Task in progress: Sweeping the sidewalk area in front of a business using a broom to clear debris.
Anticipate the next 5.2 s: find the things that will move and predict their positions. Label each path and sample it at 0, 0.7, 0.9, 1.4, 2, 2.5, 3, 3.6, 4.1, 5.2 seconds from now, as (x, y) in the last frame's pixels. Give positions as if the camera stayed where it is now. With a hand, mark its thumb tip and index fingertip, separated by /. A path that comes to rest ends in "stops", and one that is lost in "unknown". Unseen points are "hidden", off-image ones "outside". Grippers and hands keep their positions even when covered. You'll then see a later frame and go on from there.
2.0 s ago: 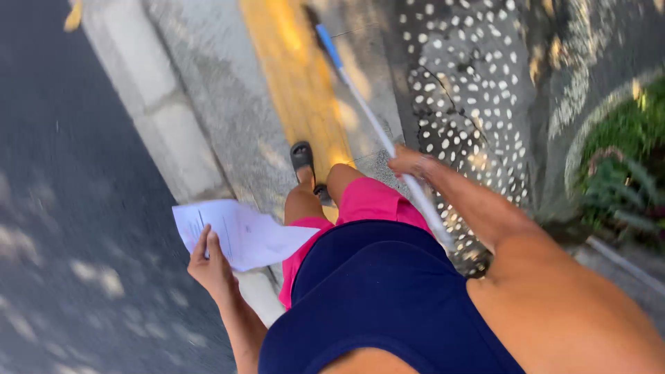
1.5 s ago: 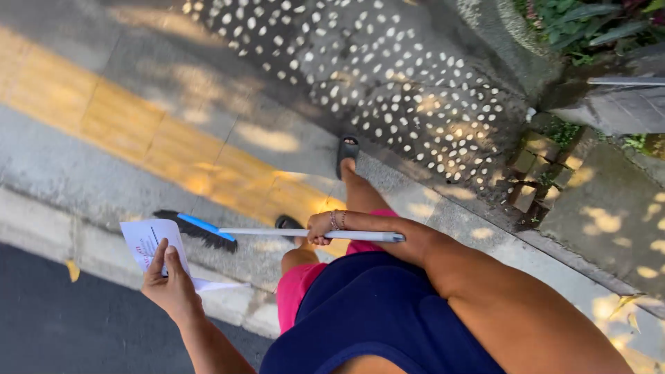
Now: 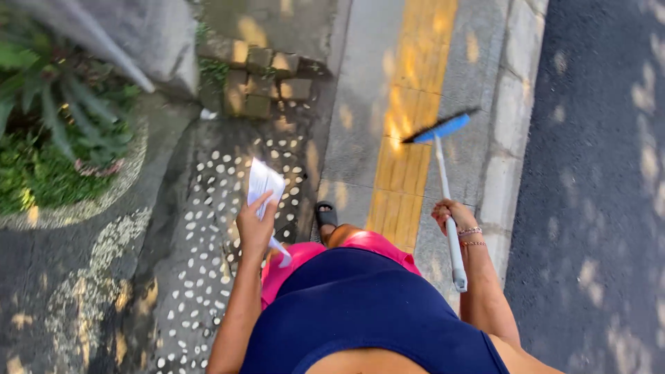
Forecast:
blue broom with white handle: (445, 187) outside outside outside outside outside outside outside outside outside
white printed paper sheet: (265, 195) outside outside outside outside outside outside outside outside outside
left hand: (269, 202)/(266, 192) outside outside outside outside outside outside outside outside outside
right hand: (435, 201)/(439, 205) (439, 14)/(439, 15) outside outside outside outside outside outside outside outside

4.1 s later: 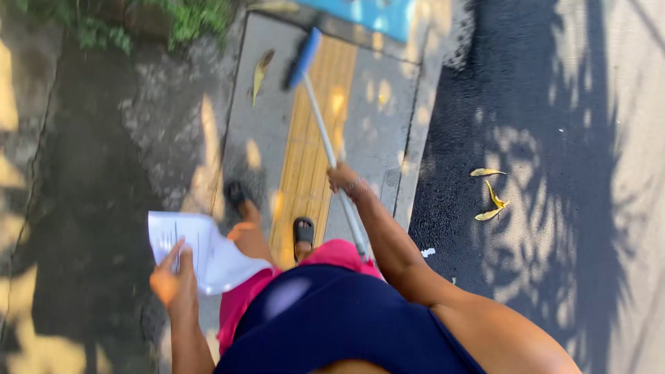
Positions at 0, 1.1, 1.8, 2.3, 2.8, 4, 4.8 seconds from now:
blue broom with white handle: (326, 143) outside (339, 4) (354, 57) (398, 30) (324, 29) (351, 71)
white printed paper sheet: (199, 252) outside outside outside outside (260, 22) outside
left hand: (185, 250)/(181, 242) outside outside outside outside (273, 12)/(266, 17) outside
right hand: (325, 172)/(328, 176) (271, 17)/(276, 19) (326, 33)/(328, 37) (346, 73)/(349, 81) (388, 36)/(390, 37) (335, 57)/(337, 63) (363, 100)/(362, 102)

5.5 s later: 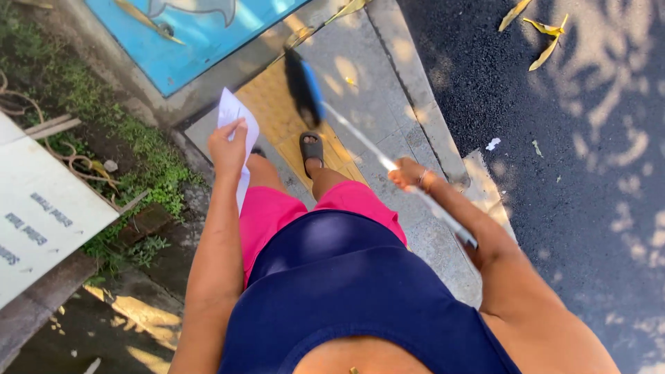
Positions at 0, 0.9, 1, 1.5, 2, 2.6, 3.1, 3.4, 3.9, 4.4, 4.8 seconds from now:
blue broom with white handle: (366, 142) (246, 97) (215, 120) (220, 150) (191, 111) (235, 59) outside (424, 8) outside outside outside
white printed paper sheet: (238, 133) (254, 112) (241, 131) (214, 136) (221, 116) (187, 131) (187, 61) (201, 42) (147, 87) (73, 84) (2, 17)
long yellow leaf with orange tip: (351, 7) (351, 7) (351, 7) (351, 7) (351, 7) (351, 7) (351, 7) outside outside stops
narrow yellow-brown leaf: (299, 34) (299, 34) (299, 34) (286, 49) outside outside outside outside outside hidden hidden
left hand: (242, 127)/(240, 120) (252, 90)/(255, 100) (238, 120)/(240, 125) (207, 141)/(215, 147) (220, 111)/(229, 117) (163, 122)/(188, 131) (170, 48)/(193, 69) (174, 27)/(196, 51) (134, 83)/(159, 87) (54, 89)/(79, 84) outside/(15, 17)
right hand: (391, 171)/(395, 173) (342, 146)/(343, 143) (338, 126)/(339, 122) (302, 66)/(301, 51) (326, 32)/(328, 16) (257, 78)/(260, 79) (344, 25)/(350, 29) (422, 33)/(425, 39) outside outside outside

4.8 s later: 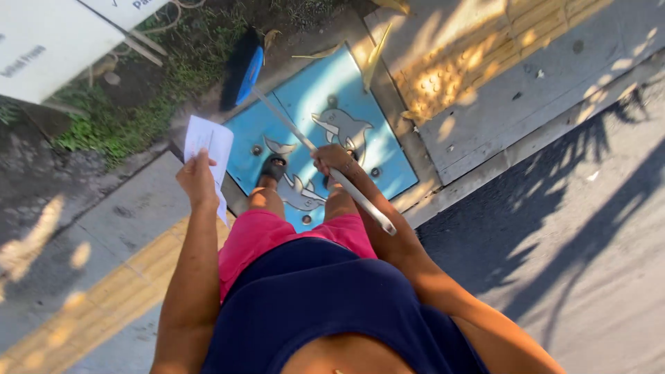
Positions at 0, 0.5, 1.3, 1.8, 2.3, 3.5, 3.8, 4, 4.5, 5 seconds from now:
blue broom with white handle: (299, 135) (377, 64) (375, 102) (384, 118) (376, 99) (490, 214) (481, 102) (537, 88) (573, 108) (623, 142)
white printed paper sheet: (208, 156) (229, 170) (223, 170) (232, 169) (239, 165) (409, 67) (485, 20) outside outside outside
dry golden leaf: (392, 5) (392, 5) (392, 5) (402, 16) (413, 27) (556, 211) (503, 248) stops
pale yellow pointed leaf: (375, 54) (375, 54) (375, 54) (378, 61) (380, 69) (510, 203) hidden hidden hidden hidden
left hand: (201, 148)/(210, 163) (220, 161)/(230, 176) (206, 153)/(216, 168) (217, 151)/(225, 166) (224, 146)/(230, 162) (414, 48)/(408, 63) (493, 11)/(485, 23) outside outside outside
right hand: (314, 157)/(319, 165) (381, 78)/(387, 85) (375, 117)/(375, 122) (373, 131)/(373, 136) (373, 105)/(370, 109) (468, 220)/(465, 224) (475, 131)/(473, 134) (553, 125)/(535, 114) (566, 136)/(560, 141) (603, 143)/(601, 148)

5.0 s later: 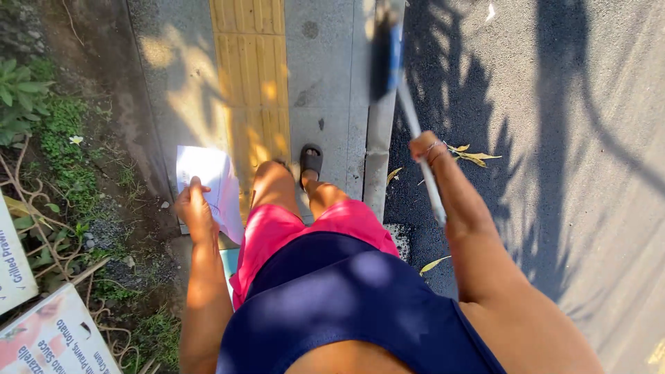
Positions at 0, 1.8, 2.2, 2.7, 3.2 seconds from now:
blue broom with white handle: (412, 125) outside outside outside outside
white printed paper sheet: (210, 187) outside outside outside outside
left hand: (195, 179)/(206, 190) outside outside outside outside
right hand: (397, 148)/(400, 151) outside outside outside outside

